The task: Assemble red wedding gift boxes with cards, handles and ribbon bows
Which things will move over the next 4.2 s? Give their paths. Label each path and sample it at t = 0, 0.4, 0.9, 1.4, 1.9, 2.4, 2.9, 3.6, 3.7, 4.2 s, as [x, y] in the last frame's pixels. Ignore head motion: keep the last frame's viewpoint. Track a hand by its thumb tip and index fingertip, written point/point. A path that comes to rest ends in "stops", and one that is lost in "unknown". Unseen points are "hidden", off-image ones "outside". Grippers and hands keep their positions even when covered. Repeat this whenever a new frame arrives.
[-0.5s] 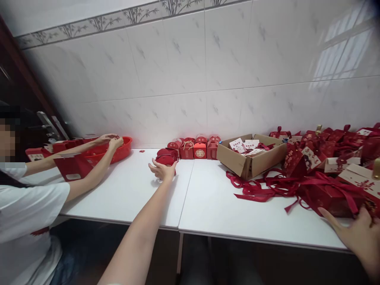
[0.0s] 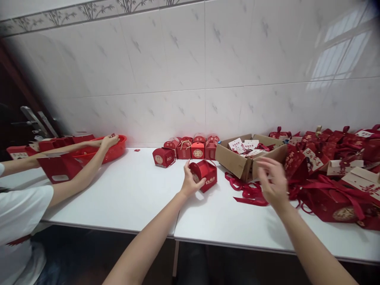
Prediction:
red gift box with gold emblem and cord handle: [204, 175] [206, 176] [208, 173] [207, 174] [205, 175] [205, 177] [205, 175] [205, 176] [206, 176] [206, 184]
left hand: [206, 181]/[192, 162] [204, 188]/[199, 167] [202, 184]/[196, 174] [194, 177]/[198, 177] [198, 177]/[197, 164] [207, 195]/[199, 162] [205, 189]/[199, 162] [207, 194]/[196, 161] [206, 191]/[198, 162] [199, 179]/[196, 165]
right hand: [261, 171]/[258, 164] [213, 169]/[212, 164] [220, 166]/[215, 165] [217, 171]/[216, 167] [218, 181]/[212, 166] [219, 180]/[211, 162] [217, 180]/[211, 162] [217, 179]/[213, 163] [218, 178]/[214, 162] [222, 175]/[214, 165]

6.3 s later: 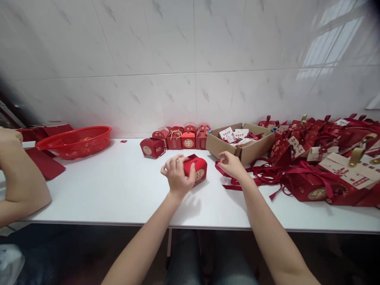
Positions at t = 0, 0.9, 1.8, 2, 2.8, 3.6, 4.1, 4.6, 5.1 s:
red gift box with gold emblem and cord handle: [195, 169] [194, 171] [194, 171] [194, 170] [203, 208] [202, 210] [200, 212] [199, 215] [202, 216]
dark red satin ribbon: [224, 171] [206, 278] [232, 237] [235, 234] [220, 227] [213, 220] [213, 216] [217, 217] [211, 202]
left hand: [193, 164]/[190, 159] [197, 214]/[196, 239] [189, 169]/[180, 159] [196, 168]/[180, 152] [192, 192]/[201, 186] [201, 199]/[210, 188] [206, 191]/[210, 194] [207, 187]/[208, 193] [204, 161]/[205, 155]
right hand: [222, 164]/[220, 158] [228, 254]/[214, 252] [234, 225]/[232, 221] [235, 211]/[236, 210] [215, 210]/[230, 211] [210, 202]/[228, 209] [211, 201]/[227, 208] [217, 197]/[231, 208] [208, 172]/[208, 174]

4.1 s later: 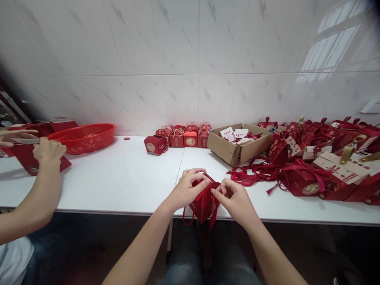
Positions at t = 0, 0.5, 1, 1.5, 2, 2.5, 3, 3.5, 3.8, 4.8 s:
dark red satin ribbon: [214, 204] [218, 204] [214, 188] [230, 155] [207, 190] [207, 190] [207, 190] [207, 192] [208, 191] [187, 172]
left hand: [209, 182]/[211, 185] [209, 178]/[210, 183] [208, 152]/[209, 148] [196, 178]/[195, 176] [193, 173]/[190, 176] [193, 173]/[190, 176] [194, 168]/[192, 175] [196, 169]/[193, 177] [197, 168]/[192, 175] [133, 141]/[138, 141]
right hand: [213, 191]/[227, 197] [218, 187]/[230, 197] [212, 162]/[210, 165] [257, 100]/[251, 109] [202, 179]/[206, 184] [204, 179]/[207, 183] [200, 176]/[202, 180] [200, 176]/[203, 180] [202, 174]/[203, 177] [215, 210]/[220, 217]

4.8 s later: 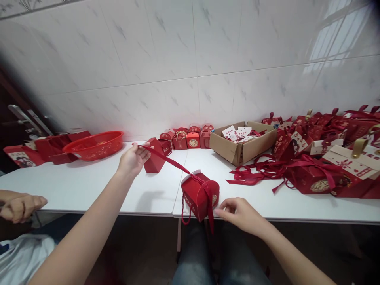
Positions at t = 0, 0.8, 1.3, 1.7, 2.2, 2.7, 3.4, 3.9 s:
dark red satin ribbon: [189, 173] [207, 177] [207, 178] [205, 178] [206, 178] [205, 174] [205, 171] [199, 162]
left hand: [136, 145]/[141, 146] [173, 170]/[159, 177] [191, 159]/[176, 164] [189, 150]/[188, 145] [181, 134]/[187, 142] [182, 120]/[187, 133] [179, 103]/[194, 103] [197, 106]/[210, 105]
right hand: [216, 209]/[222, 215] [239, 170]/[245, 175] [226, 152]/[220, 156] [223, 151]/[218, 147] [222, 146]/[225, 140] [226, 132]/[225, 134] [215, 119]/[215, 121] [206, 117]/[205, 120]

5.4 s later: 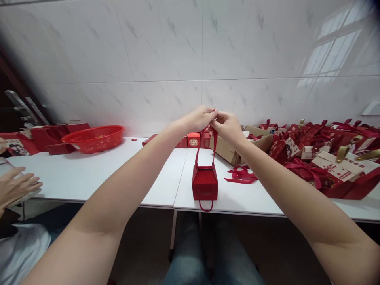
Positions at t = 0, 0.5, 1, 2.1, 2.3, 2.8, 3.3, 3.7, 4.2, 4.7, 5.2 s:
dark red satin ribbon: [205, 154] [206, 147] [206, 144] [209, 173] [209, 173] [209, 176] [215, 173] [213, 170] [215, 173] [214, 171] [211, 172]
left hand: [221, 111]/[215, 125] [209, 132]/[214, 117] [210, 134]/[215, 136] [166, 175]/[168, 175] [188, 167]/[188, 170] [198, 173]/[196, 181] [202, 166]/[202, 166] [212, 159]/[211, 166] [215, 161]/[216, 163] [211, 161]/[212, 158] [200, 171]/[196, 179]
right hand: [205, 118]/[207, 124] [210, 131]/[208, 129] [212, 132]/[210, 133] [255, 173]/[257, 170] [235, 165]/[234, 167] [217, 172]/[224, 183] [223, 170]/[217, 171] [215, 167]/[214, 166] [213, 169]/[208, 165] [212, 168]/[211, 173] [211, 168]/[210, 171]

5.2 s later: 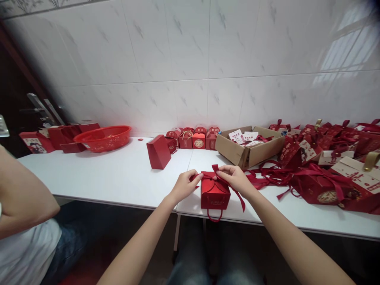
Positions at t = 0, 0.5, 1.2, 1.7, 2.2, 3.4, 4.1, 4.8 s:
dark red satin ribbon: [215, 177] [212, 181] [212, 178] [213, 178] [214, 178] [218, 188] stops
left hand: [203, 175]/[199, 183] [220, 159]/[216, 167] [207, 174]/[204, 176] [209, 176]/[208, 175] [210, 174]/[207, 173] [213, 182]/[214, 181] [213, 181]/[217, 181] [210, 178]/[217, 180]
right hand: [215, 171]/[214, 174] [208, 178]/[206, 181] [210, 173]/[214, 169] [212, 175]/[212, 175] [213, 175]/[210, 177] [215, 181]/[212, 181] [225, 177]/[220, 172] [221, 187]/[222, 178]

